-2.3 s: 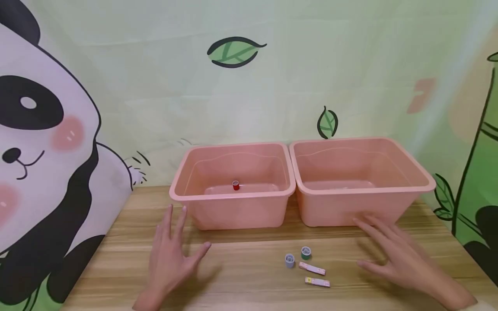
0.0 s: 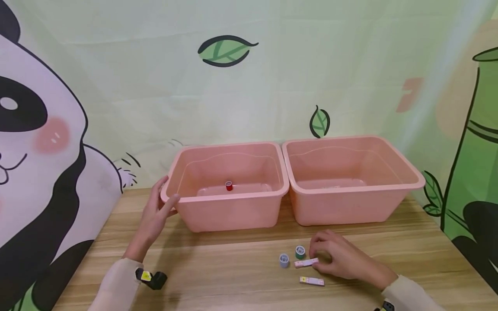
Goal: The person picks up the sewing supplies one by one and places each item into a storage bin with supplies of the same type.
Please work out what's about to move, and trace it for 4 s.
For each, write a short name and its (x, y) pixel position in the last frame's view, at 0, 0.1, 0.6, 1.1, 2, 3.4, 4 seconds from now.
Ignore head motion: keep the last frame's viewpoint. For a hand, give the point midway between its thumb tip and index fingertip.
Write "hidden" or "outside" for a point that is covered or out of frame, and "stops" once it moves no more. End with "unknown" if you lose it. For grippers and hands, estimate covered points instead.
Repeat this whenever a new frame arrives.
pink and white clip: (307, 263) (307, 263) (310, 260) (317, 251) (326, 234) (333, 171) (337, 150)
right hand: (304, 255) (304, 255) (307, 252) (315, 242) (323, 227) (331, 169) (334, 151)

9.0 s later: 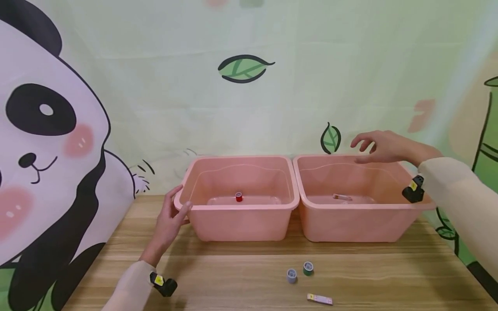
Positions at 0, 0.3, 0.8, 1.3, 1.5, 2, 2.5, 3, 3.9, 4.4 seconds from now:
right hand: (342, 155) (344, 156) (347, 160) (347, 168) (348, 172) (342, 183) (336, 202) (327, 227) (314, 261) (311, 278)

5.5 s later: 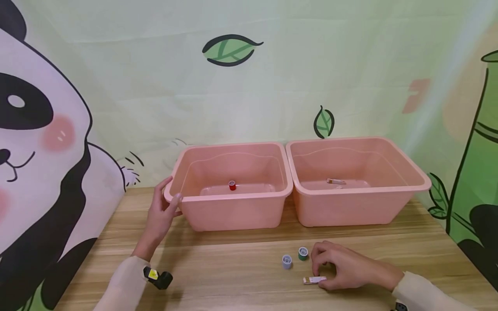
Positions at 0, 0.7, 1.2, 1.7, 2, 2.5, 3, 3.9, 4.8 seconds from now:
yellow and white clip: (314, 280) (314, 279) (319, 274) (319, 267) (319, 262) (322, 247) (324, 239) (327, 213) (331, 177)
right hand: (308, 272) (308, 271) (312, 265) (313, 259) (314, 254) (316, 240) (317, 233) (321, 210) (325, 176)

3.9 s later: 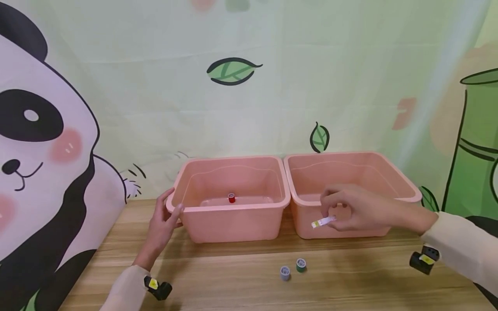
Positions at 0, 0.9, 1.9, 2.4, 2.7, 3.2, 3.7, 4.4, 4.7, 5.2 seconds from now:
yellow and white clip: (323, 222) (326, 187) (330, 165) (331, 160) (331, 160) (330, 161) (324, 198) stops
right hand: (317, 218) (321, 187) (324, 167) (323, 162) (323, 162) (322, 163) (320, 159) stops

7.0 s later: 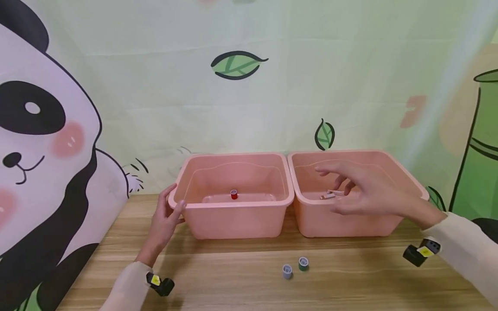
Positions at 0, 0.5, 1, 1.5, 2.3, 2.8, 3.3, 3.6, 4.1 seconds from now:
right hand: (315, 185) (307, 204) (301, 226) (297, 244) (295, 256) stops

